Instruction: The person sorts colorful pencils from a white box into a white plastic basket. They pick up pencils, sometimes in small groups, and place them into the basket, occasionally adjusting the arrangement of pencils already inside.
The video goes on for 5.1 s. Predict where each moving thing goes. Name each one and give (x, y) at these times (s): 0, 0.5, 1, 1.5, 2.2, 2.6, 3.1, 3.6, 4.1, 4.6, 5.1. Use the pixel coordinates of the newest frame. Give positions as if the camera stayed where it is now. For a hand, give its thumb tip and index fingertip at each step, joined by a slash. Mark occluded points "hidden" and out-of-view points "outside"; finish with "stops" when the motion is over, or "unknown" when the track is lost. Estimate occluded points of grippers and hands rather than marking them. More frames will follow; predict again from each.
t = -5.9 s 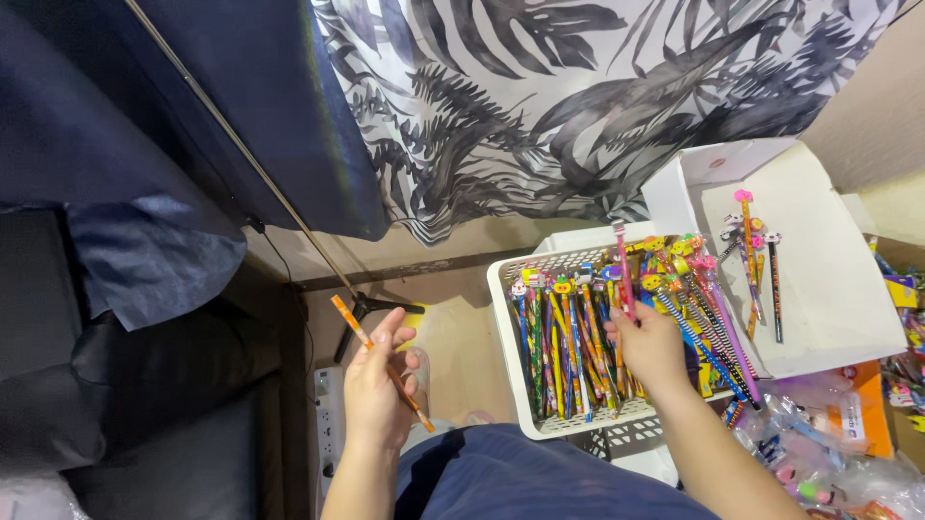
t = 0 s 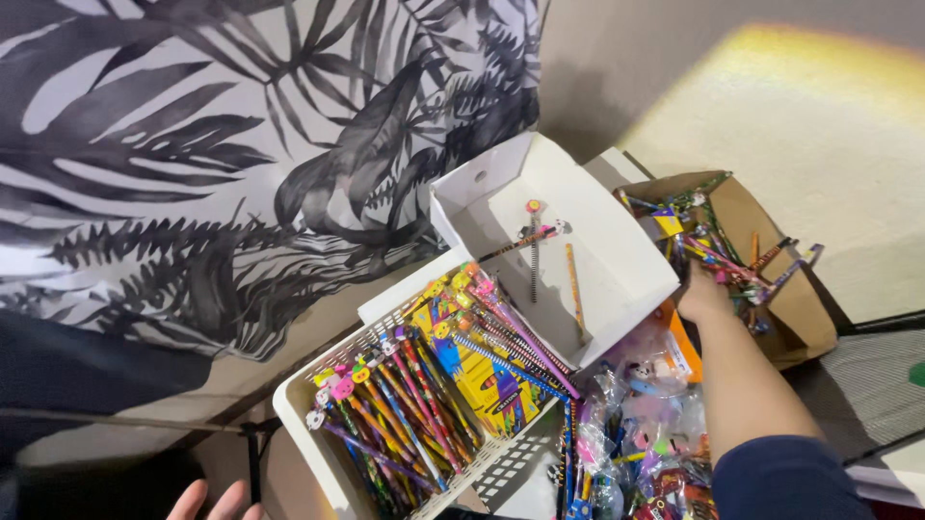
orange patterned pencil: hidden outside outside (378, 441) (389, 431) (382, 442) (358, 381) (351, 387) (391, 417) (375, 427) (365, 421)
bunch of pencils with blue flower toppers: (744, 272) (734, 293) (706, 260) (422, 504) (515, 449) (536, 426) (588, 378) (507, 372) (486, 335) (494, 336) (413, 437)
right hand: (666, 288)/(689, 269) (712, 292)/(736, 289) (689, 239)/(678, 230) outside (448, 456)/(448, 444) (510, 410)/(516, 406) (579, 356)/(579, 363) (474, 381)/(472, 372) (470, 354)/(453, 345) (468, 354)/(462, 347) (408, 407)/(382, 414)

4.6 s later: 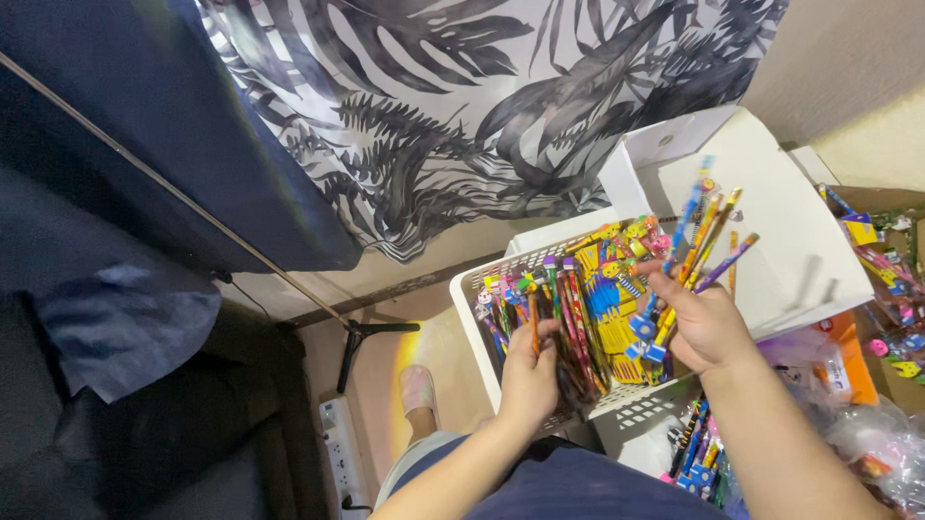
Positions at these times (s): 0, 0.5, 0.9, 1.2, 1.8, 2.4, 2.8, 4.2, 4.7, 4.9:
orange patterned pencil: (535, 329) (532, 320) (527, 349) (529, 350) (555, 359) (554, 353) (416, 342) hidden hidden hidden
bunch of pencils with blue flower toppers: (685, 274) (595, 337) (603, 310) (607, 320) (578, 315) (587, 331) (543, 325) hidden hidden hidden
bunch of pencils with assorted colorful toppers: hidden hidden hidden hidden hidden hidden outside (924, 287) outside outside
left hand: (548, 354)/(561, 332) (540, 341)/(541, 310) (540, 363)/(507, 334) (543, 373)/(524, 329) (578, 375)/(578, 364) (576, 378)/(580, 381) (452, 356)/(458, 345) unknown
right hand: (653, 285)/(644, 279) (595, 311)/(570, 311) (594, 302)/(583, 304) (603, 307)/(585, 314) (554, 324)/(557, 316) (576, 334)/(567, 319) (541, 338)/(551, 304) (908, 282)/outside (906, 322)/outside outside

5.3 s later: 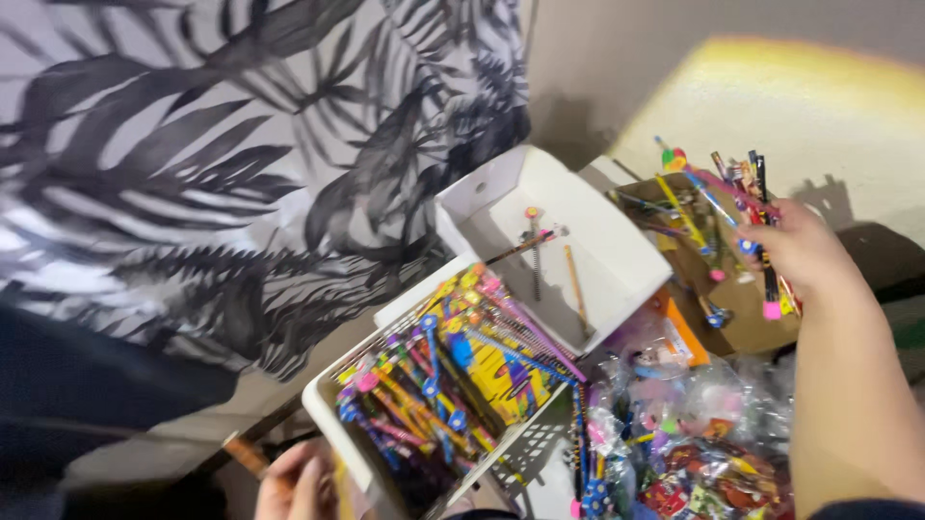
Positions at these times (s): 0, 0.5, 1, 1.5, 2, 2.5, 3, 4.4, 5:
orange patterned pencil: (260, 462) (390, 394) (429, 425) (461, 450) (429, 439) (481, 426) hidden (406, 408) (445, 364)
bunch of pencils with assorted colorful toppers: (754, 231) (463, 424) (493, 382) (536, 357) (534, 363) (566, 384) (573, 382) (570, 369) (547, 365)
left hand: (319, 465)/(315, 451) (425, 408)/(419, 419) (402, 464)/(409, 458) (454, 454)/(452, 442) (424, 439)/(425, 423) (481, 433)/(482, 424) (484, 431)/(473, 431) (438, 388)/(435, 382) (449, 383)/(437, 383)
right hand: (742, 240)/(745, 235) (461, 423)/(449, 417) (492, 384)/(486, 370) (532, 352)/(536, 350) (529, 348)/(519, 349) (559, 368)/(550, 369) (570, 367)/(563, 371) (562, 361)/(561, 360) (541, 359)/(539, 358)

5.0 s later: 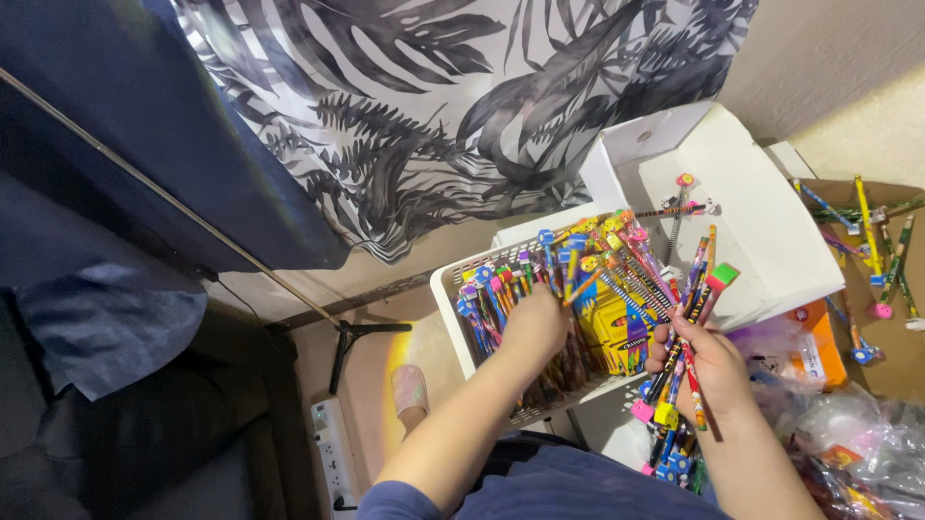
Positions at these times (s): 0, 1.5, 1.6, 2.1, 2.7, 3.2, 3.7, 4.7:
orange patterned pencil: (567, 300) (437, 289) (456, 280) (505, 286) (504, 381) (527, 329) (478, 308) (443, 315)
bunch of pencils with assorted colorful toppers: (684, 332) (693, 319) (690, 316) (654, 299) (604, 305) (556, 326) (605, 308) (567, 328)
purple pencil with blue flower topper: hidden hidden hidden hidden (599, 289) (534, 292) (459, 282) (419, 302)
left hand: (567, 319)/(552, 316) (450, 319)/(422, 334) (453, 315)/(427, 320) (511, 303)/(507, 296) (527, 355)/(530, 361) (561, 345)/(559, 340) (506, 315)/(503, 309) (459, 322)/(462, 314)
right hand: (674, 326)/(670, 324) (676, 309)/(676, 306) (673, 305)/(671, 307) (645, 290)/(638, 288) (602, 288)/(594, 292) (551, 309)/(564, 340) (599, 317)/(595, 315) (579, 333)/(562, 326)

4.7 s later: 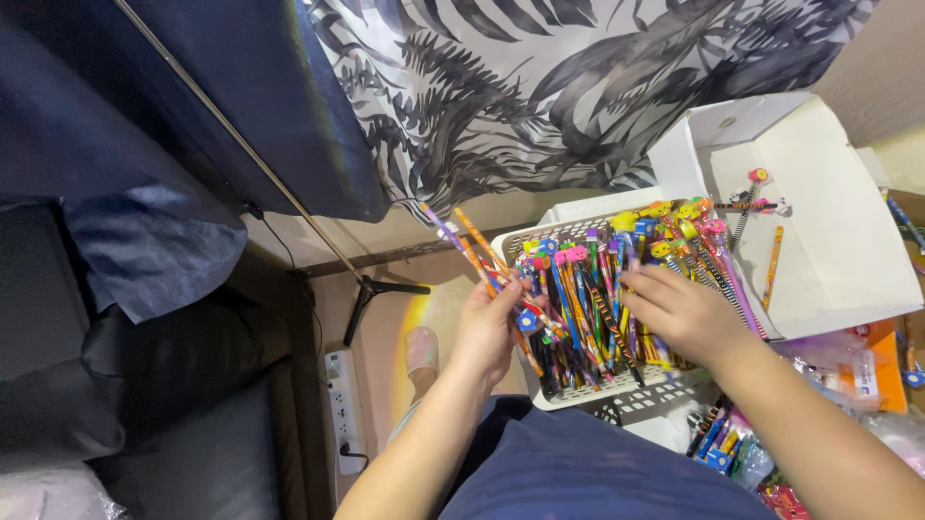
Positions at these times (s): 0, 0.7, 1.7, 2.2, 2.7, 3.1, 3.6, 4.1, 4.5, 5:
orange patterned pencil: (500, 282) (505, 282) (543, 289) (557, 344) (566, 289) (503, 234) (481, 292) (462, 343) (554, 343) (525, 342)
purple pencil with blue flower topper: (477, 264) (478, 267) (515, 271) (572, 338) (561, 273) (559, 254) hidden hidden hidden hidden
small bunch of blue and orange pencils: hidden hidden hidden hidden hidden hidden outside outside outside (712, 417)
left hand: (518, 290)/(518, 282) (527, 291)/(526, 283) (568, 296)/(569, 287) (602, 337)/(596, 338) (566, 307)/(569, 293) (566, 292)/(584, 281) (582, 317)/(583, 305) (472, 339)/(469, 311) (551, 337)/(573, 315) (525, 350)/(547, 324)
right hand: (642, 317)/(624, 308) (597, 289)/(610, 252) (626, 305)/(622, 303) (613, 314)/(599, 297) (619, 318)/(629, 330) (709, 313)/(714, 312) outside (911, 363)/(903, 358) outside (771, 445)/(747, 432)

